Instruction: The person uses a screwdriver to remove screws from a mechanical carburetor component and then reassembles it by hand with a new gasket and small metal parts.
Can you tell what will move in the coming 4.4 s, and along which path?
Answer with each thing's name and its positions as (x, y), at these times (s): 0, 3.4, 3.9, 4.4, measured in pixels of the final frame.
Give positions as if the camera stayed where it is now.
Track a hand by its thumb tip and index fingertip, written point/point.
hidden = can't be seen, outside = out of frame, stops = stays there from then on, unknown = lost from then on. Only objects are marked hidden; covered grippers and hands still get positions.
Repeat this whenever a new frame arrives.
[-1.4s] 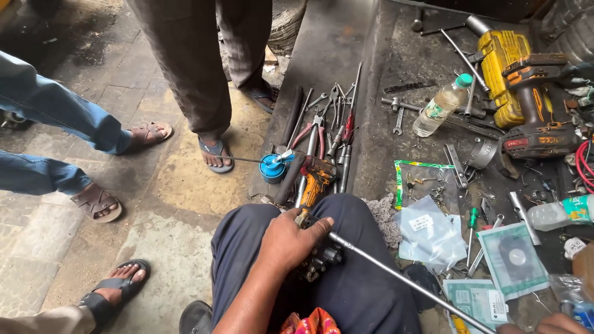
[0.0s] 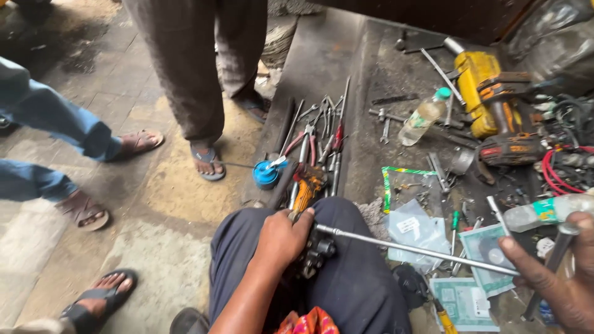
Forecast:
round black and silver carburetor component: (313, 249) hidden (300, 242) (301, 233)

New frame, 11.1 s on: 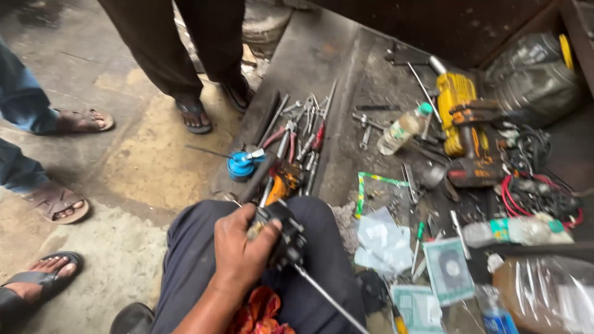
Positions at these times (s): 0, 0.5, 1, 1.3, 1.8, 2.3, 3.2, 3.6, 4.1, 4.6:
round black and silver carburetor component: (280, 237) (278, 241) (278, 239) (281, 239) (281, 240) (288, 234) (284, 245) (284, 246) (287, 251) (284, 242)
long T-handle socket wrench: hidden hidden (382, 295) (384, 297) (375, 304) (375, 330) (384, 284) (384, 273) (388, 281) (374, 291)
left hand: (280, 224)/(262, 228) (273, 201)/(260, 214) (273, 202)/(261, 215) (275, 200)/(262, 211) (276, 201)/(262, 214) (282, 200)/(269, 206) (297, 211)/(269, 221) (297, 212)/(269, 226) (287, 212)/(266, 221) (288, 207)/(266, 217)

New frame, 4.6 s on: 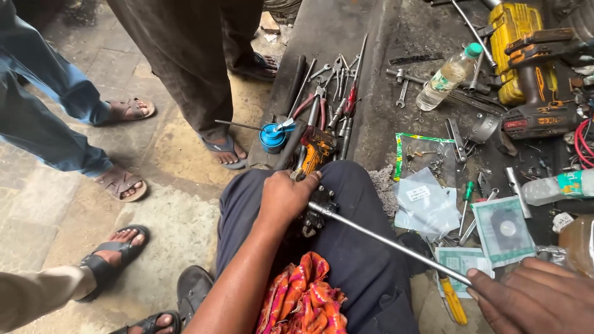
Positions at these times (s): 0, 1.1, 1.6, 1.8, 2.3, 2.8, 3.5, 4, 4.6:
long T-handle socket wrench: (413, 254) (430, 240) (428, 235) (436, 230) (431, 223) (427, 231) (431, 241) (422, 259) (401, 243)
left hand: (317, 173)/(295, 185) (303, 173)/(293, 183) (304, 173)/(294, 186) (305, 173)/(296, 185) (303, 173)/(294, 186) (303, 173)/(295, 186) (301, 182)/(292, 191) (294, 174)/(281, 186) (296, 172)/(289, 183)
right hand: (484, 291)/(479, 268) (483, 269)/(482, 250) (492, 267)/(489, 245) (503, 269)/(485, 243) (499, 259)/(482, 238) (489, 264)/(460, 241) (476, 277)/(475, 257) (475, 288)/(463, 266) (486, 272)/(481, 258)

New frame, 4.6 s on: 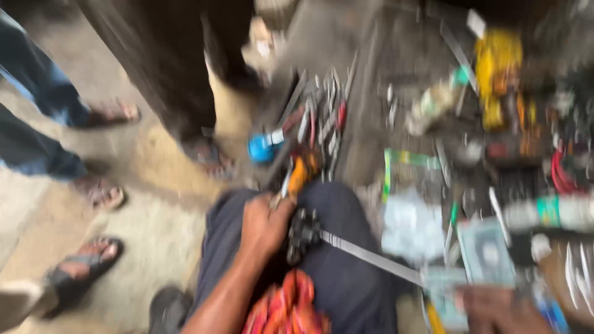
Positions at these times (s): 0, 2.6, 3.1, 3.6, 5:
round black and silver carburetor component: (302, 234) outside (278, 234) (293, 236) (279, 246)
long T-handle socket wrench: (394, 268) hidden hidden hidden outside
orange patterned cloth: (288, 308) (288, 308) (288, 308) (288, 308) (299, 285)
left hand: (295, 192)/(286, 201) outside (274, 280)/(283, 265) (308, 269)/(307, 250) unknown

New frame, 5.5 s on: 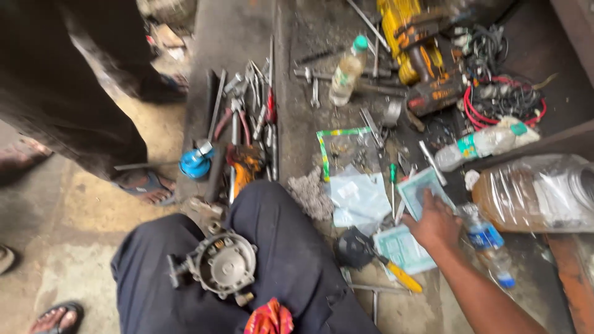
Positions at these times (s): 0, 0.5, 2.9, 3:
green-edged packet with black gasket: (423, 192) (363, 253) hidden hidden
right hand: (401, 216)/(433, 186) (399, 253)/(397, 256) unknown

